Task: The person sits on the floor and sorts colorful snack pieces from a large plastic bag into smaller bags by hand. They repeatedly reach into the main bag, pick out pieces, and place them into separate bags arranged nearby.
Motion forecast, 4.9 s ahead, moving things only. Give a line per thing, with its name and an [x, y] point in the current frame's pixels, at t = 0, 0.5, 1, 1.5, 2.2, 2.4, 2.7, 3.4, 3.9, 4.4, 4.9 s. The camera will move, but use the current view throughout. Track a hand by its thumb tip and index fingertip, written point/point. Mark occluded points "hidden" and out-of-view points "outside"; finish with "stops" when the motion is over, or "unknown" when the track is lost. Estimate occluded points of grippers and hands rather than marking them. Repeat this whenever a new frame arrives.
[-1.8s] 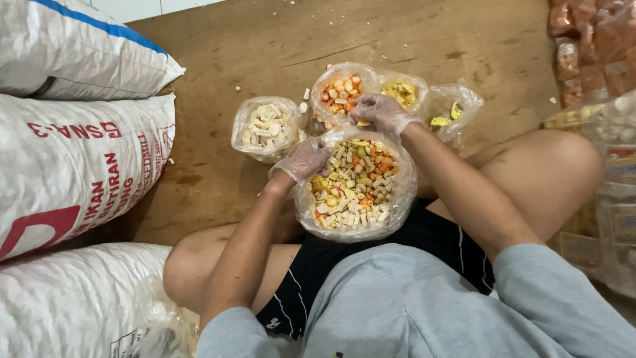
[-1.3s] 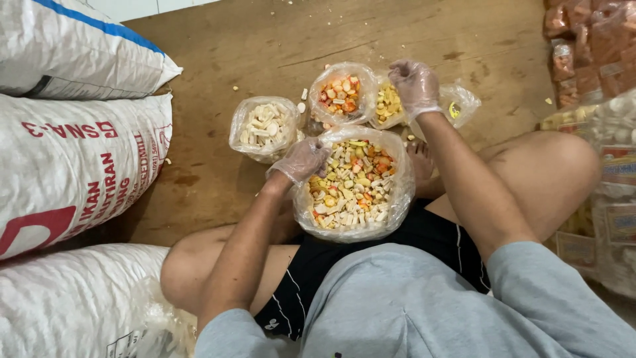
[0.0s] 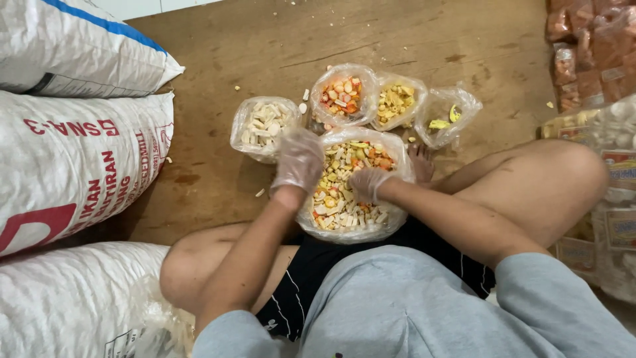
white oblong snack piece: hidden hidden hidden hidden [357, 115] [356, 116] [344, 134] hidden hidden hidden hidden
left hand: [301, 164]/[302, 147] [341, 201]/[339, 201] [339, 205]/[339, 206] [336, 204]/[337, 203] [348, 175]/[347, 173] [355, 168]/[351, 160] [350, 150]/[341, 127] [293, 130]/[274, 118] [341, 177]/[332, 182] [335, 196]/[338, 197] [336, 195]/[337, 199]
right hand: [362, 199]/[358, 186] [354, 198]/[350, 190] [342, 198]/[344, 193] [346, 153]/[343, 155] [362, 124]/[358, 118] [362, 125]/[359, 118] [357, 139]/[352, 131] [348, 164]/[349, 152] [344, 161]/[345, 157] [339, 164]/[347, 160] [342, 143]/[340, 133]

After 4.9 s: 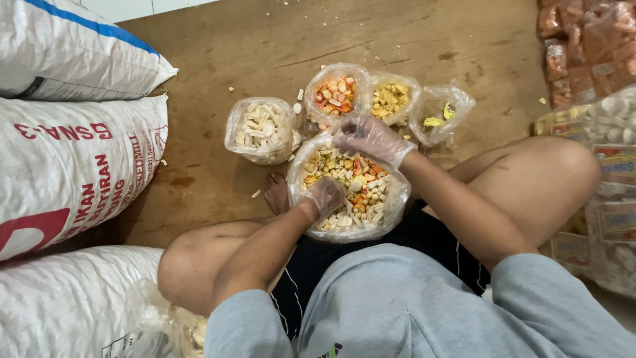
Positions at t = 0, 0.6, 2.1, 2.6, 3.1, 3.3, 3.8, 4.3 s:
round white cracker: hidden hidden hidden hidden [340, 157] [336, 146] [353, 144] hidden
left hand: [333, 195]/[334, 199] [347, 163]/[351, 160] [285, 135]/[282, 122] [338, 194]/[337, 195] [331, 203]/[331, 202] [333, 203]/[331, 205] [343, 191]/[343, 184] [342, 199]/[338, 196]
right hand: [337, 143]/[336, 134] [349, 123]/[348, 113] [344, 167]/[342, 157] [347, 189]/[353, 188] [345, 157]/[344, 149] [344, 149]/[338, 137] [352, 127]/[351, 134] [307, 123]/[297, 123]

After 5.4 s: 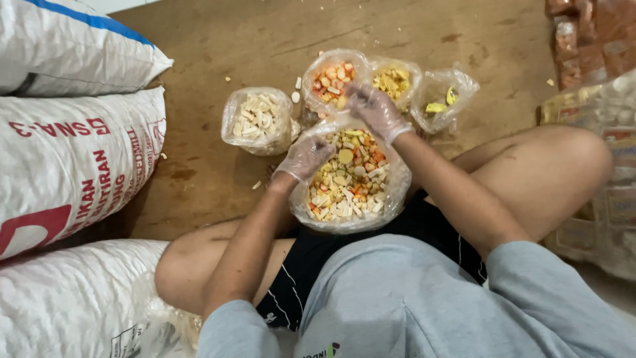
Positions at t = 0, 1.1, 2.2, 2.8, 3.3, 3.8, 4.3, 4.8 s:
bright yellow lattice cracker: hidden hidden [350, 134] [350, 134] [335, 145] [438, 95] [443, 92] [451, 88]
left hand: [336, 155]/[330, 154] [331, 184]/[330, 186] [327, 172]/[319, 169] [330, 179]/[330, 177] [330, 176]/[331, 177] [326, 181]/[327, 171] [327, 177]/[327, 178] [329, 175]/[330, 176]
right hand: [344, 107]/[345, 93] [340, 140]/[347, 145] [354, 152]/[356, 149] [358, 151]/[362, 142] [351, 134]/[344, 136] [449, 71]/[458, 83] [448, 87]/[456, 93] [423, 130]/[427, 123]

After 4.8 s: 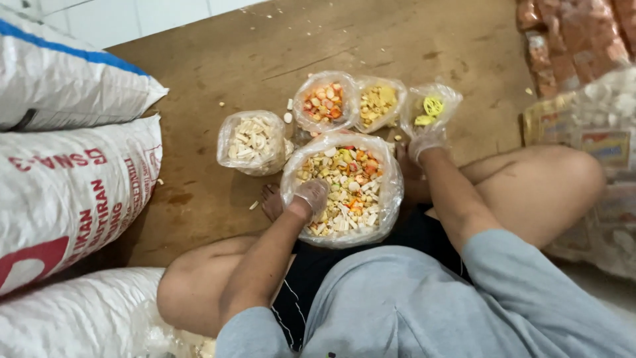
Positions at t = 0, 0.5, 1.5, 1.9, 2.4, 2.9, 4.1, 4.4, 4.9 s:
small clear bag of bright yellow crackers: [430, 109] [435, 105] [439, 95] [427, 106] [416, 107] stops
bright yellow lattice cracker: [433, 105] [432, 103] [416, 101] stops
right hand: [410, 146]/[414, 139] [411, 146]/[414, 147] [432, 108]/[444, 104] [400, 144]/[409, 144] [353, 168]/[360, 171] [347, 180]/[346, 176] [344, 165]/[346, 155] [340, 171]/[348, 168] [339, 172]/[340, 172]

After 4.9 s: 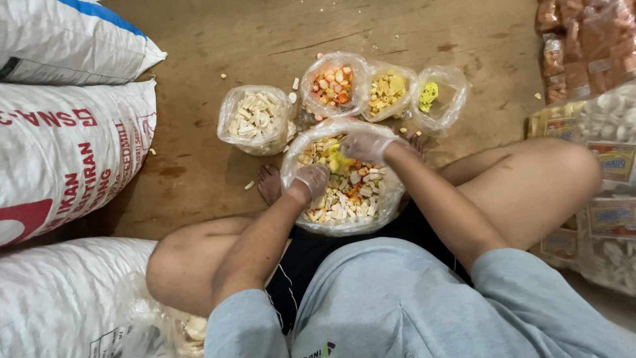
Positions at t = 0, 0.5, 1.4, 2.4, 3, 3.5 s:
bright yellow lattice cracker: [339, 159] [406, 92] [428, 94] stops
left hand: [323, 176]/[322, 181] [323, 181]/[321, 179] [323, 176]/[323, 179] [343, 191]/[348, 187] [354, 174]/[362, 158] [359, 143]/[348, 126]
right hand: [346, 156]/[346, 157] [415, 89]/[415, 85] [344, 163]/[344, 154] [349, 135]/[342, 132] [387, 97]/[384, 91] [355, 137]/[349, 124]

